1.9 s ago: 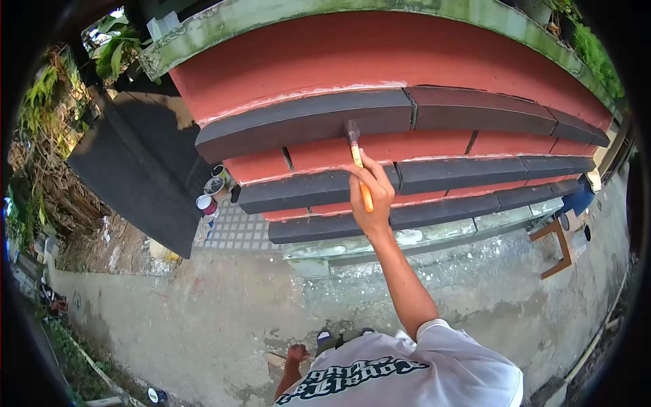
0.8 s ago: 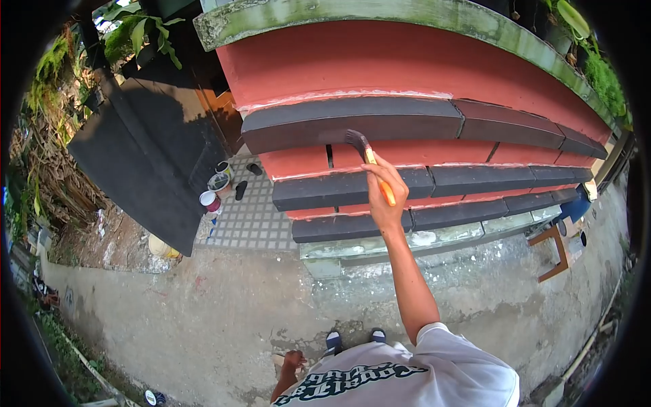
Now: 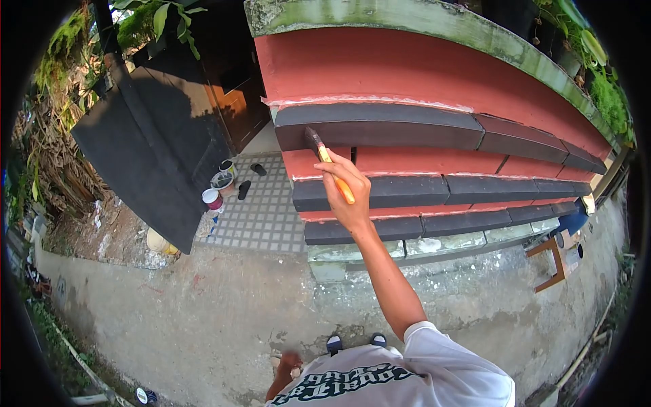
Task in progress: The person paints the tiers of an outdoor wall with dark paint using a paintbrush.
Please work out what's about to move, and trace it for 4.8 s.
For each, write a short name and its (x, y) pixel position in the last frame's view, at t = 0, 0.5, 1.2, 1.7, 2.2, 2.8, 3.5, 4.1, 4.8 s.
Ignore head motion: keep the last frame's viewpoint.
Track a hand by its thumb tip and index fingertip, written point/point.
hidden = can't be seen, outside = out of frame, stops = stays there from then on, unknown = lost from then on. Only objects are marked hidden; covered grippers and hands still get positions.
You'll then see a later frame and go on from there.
orange-handled paintbrush: (328, 161) (359, 156) (362, 157) (299, 163) (298, 177) (367, 173) (463, 165) (432, 167) (454, 165)
left hand: (298, 352)/(301, 356) (289, 343)/(291, 346) (284, 349)/(287, 351) (285, 351)/(287, 353) (285, 348)/(288, 351) (285, 352)/(287, 355) (299, 350)/(301, 352) (317, 352)/(319, 354) (339, 344)/(341, 345)
right hand: (326, 173)/(321, 164) (355, 163)/(349, 156) (351, 164)/(344, 156) (298, 174)/(291, 168) (292, 192)/(287, 185) (358, 182)/(354, 177) (457, 170)/(453, 165) (430, 176)/(427, 172) (451, 174)/(450, 171)

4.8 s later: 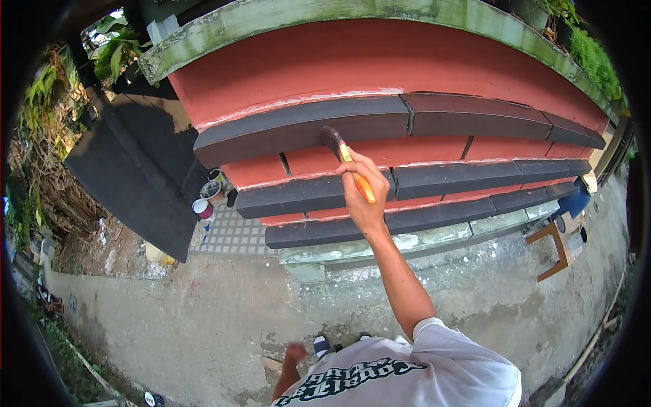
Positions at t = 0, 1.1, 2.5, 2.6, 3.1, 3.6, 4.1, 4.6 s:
orange-handled paintbrush: (349, 161) (411, 148) (323, 167) (351, 163) (242, 175) (271, 163) (202, 180) (240, 180)
left hand: (302, 344)/(305, 346) (300, 346)/(303, 349) (277, 347)/(280, 350) (275, 346)/(279, 349) (264, 341)/(267, 344) (256, 342)/(260, 346) stops
right hand: (348, 171)/(343, 169) (404, 155)/(401, 152) (322, 178)/(317, 173) (347, 172)/(340, 167) (243, 187)/(238, 184) (268, 171)/(263, 167) (204, 188)/(198, 187) (238, 186)/(232, 185)

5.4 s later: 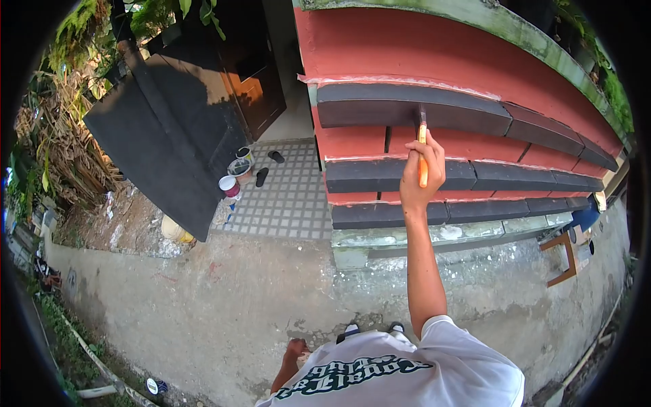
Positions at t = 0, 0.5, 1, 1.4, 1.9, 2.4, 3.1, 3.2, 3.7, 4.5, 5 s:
orange-handled paintbrush: (422, 142) (335, 151) (368, 149) (421, 147) (408, 145) (518, 158) (516, 148) (527, 149) (425, 129) (437, 143) (520, 154)
left hand: (304, 340)/(307, 343) (303, 345)/(304, 347) (308, 339)/(309, 340) (312, 343)/(310, 342) (316, 339)/(316, 340) (328, 333)/(329, 336) (344, 342)/(341, 342) (341, 339)/(340, 340) (324, 345)/(326, 348) (315, 344)/(314, 346) (325, 336)/(325, 338)
right hand: (415, 149)/(411, 145) (330, 163)/(326, 160) (365, 161)/(361, 158) (413, 153)/(410, 149) (406, 154)/(401, 151) (514, 161)/(511, 157) (513, 153)/(511, 149) (523, 152)/(521, 148) (420, 137)/(417, 132) (434, 152)/(431, 148) (518, 158)/(516, 153)

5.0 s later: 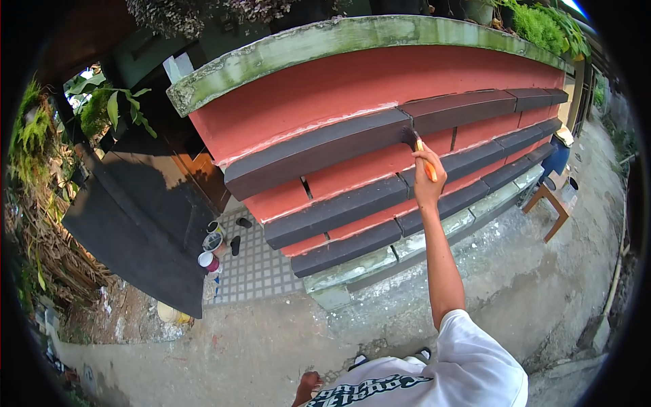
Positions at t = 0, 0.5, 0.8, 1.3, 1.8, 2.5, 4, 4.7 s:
orange-handled paintbrush: (421, 152) (475, 242) (524, 284) (555, 294) (535, 340) (586, 268) (571, 183) (580, 176)
left hand: (321, 375)/(321, 376) (355, 373)/(350, 372) (395, 332)/(393, 336) (465, 288)/(463, 293) (512, 247)/(510, 250) (546, 221)/(545, 223) (568, 216)/(568, 218) (567, 201)/(568, 204)
right hand: (420, 157)/(416, 153) (477, 243)/(475, 243) (526, 283)/(526, 280) (556, 290)/(554, 293) (538, 335)/(537, 337) (586, 265)/(585, 268) (570, 181)/(569, 181) (581, 175)/(580, 176)

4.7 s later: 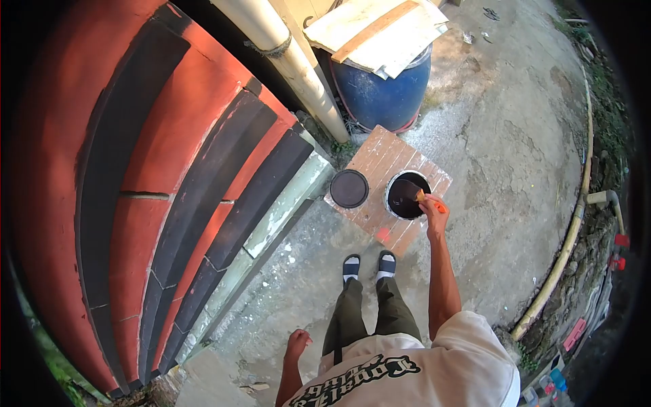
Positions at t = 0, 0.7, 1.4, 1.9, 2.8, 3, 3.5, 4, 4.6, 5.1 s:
orange-handled paintbrush: (422, 198) (414, 227) outside outside outside outside (123, 403) (120, 396) stops
left hand: (306, 333)/(309, 335) (307, 336)/(310, 337) (339, 406)/(343, 404) outside outside outside outside outside (203, 403)/(204, 402) (200, 402)/(202, 401)
right hand: (428, 198)/(425, 196) (433, 233)/(420, 218) outside outside outside outside (123, 405)/(121, 402) (120, 397)/(118, 395) stops

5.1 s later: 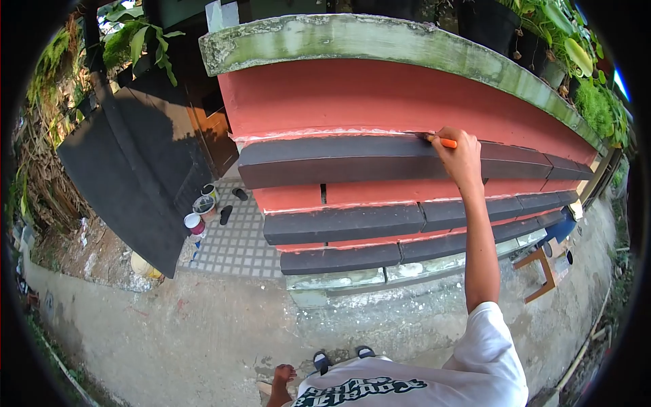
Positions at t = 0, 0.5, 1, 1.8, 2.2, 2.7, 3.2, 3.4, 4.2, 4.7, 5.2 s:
orange-handled paintbrush: (434, 139) (372, 130) (280, 131) (289, 127) (234, 137) (256, 127) (240, 133) (256, 124) (292, 116) (277, 119) (356, 110)
left hand: (291, 366)/(293, 367) (284, 364)/(286, 365) (281, 370)/(284, 370) (276, 367)/(279, 368) (277, 374)/(280, 375) (275, 369)/(277, 370) (275, 372)/(278, 373) (273, 372)/(276, 373) (276, 368)/(278, 368) stops
right hand: (436, 136)/(439, 140) (371, 129)/(374, 128) (279, 132)/(282, 129) (286, 130)/(295, 123) (233, 137)/(240, 134) (252, 128)/(260, 121) (239, 133)/(249, 132) (250, 123)/(258, 115) (294, 103)/(295, 111) (267, 101)/(280, 112) (345, 90)/(364, 103)

